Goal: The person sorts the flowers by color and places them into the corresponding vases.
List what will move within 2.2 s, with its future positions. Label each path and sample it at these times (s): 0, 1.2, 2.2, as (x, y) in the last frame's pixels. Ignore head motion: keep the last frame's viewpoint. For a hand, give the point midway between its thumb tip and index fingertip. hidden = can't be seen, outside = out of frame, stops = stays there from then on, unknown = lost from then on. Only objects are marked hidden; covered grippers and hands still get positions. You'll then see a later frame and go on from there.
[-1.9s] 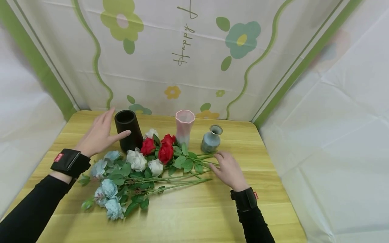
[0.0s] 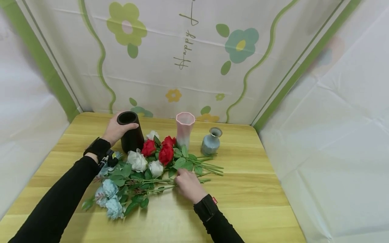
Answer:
light blue flower stem: (129, 197) (150, 183) (165, 131)
right hand: (177, 186) (198, 163) (200, 153)

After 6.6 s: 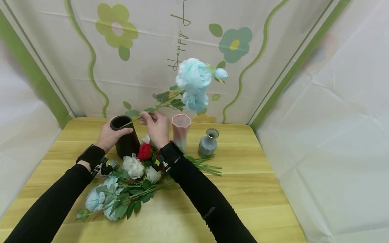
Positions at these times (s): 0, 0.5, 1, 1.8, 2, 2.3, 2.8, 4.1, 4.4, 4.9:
light blue flower stem: (176, 96) (133, 92) (101, 95) (83, 98) stops
light blue flower stem: (120, 198) (120, 198) (120, 198) (120, 198) (120, 198) (120, 198) (120, 198) (119, 201) (116, 197) (116, 206)
right hand: (140, 114) (123, 121) (123, 122) (152, 175) (162, 181) (161, 187) (164, 187) (161, 186) (162, 186) (161, 191)

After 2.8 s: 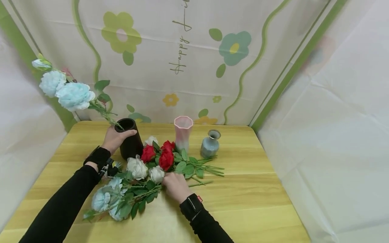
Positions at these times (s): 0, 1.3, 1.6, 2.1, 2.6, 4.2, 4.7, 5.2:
light blue flower stem: (125, 199) (125, 201) (122, 197) (122, 206) (121, 210) hidden (233, 117) (241, 122)
right hand: (168, 188) (165, 187) (166, 186) (165, 191) (163, 194) unknown

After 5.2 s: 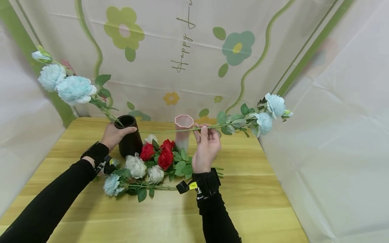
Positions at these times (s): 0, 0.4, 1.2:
light blue flower stem: (243, 122) (235, 116) hidden
right hand: (204, 126) (198, 120) unknown

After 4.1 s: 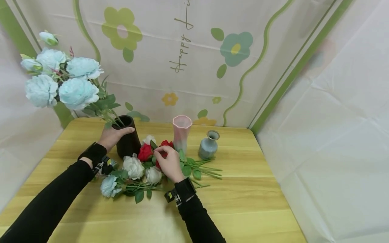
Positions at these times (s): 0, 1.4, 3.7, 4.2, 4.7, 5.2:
light blue flower stem: (130, 187) (131, 186) (158, 144) (173, 128) (208, 103) (239, 111)
right hand: (152, 152) (164, 188) (193, 153) (193, 148) (198, 147) (200, 141)

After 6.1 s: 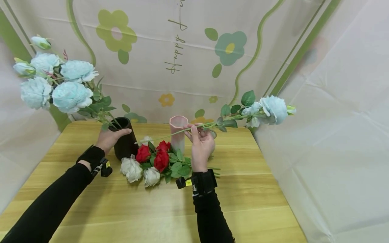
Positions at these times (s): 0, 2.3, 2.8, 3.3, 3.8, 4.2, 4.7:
light blue flower stem: (240, 116) (169, 101) (131, 98) (140, 97) (138, 94) stops
right hand: (195, 127) (137, 112) (124, 118) (123, 122) (138, 139) (150, 145) (180, 160)

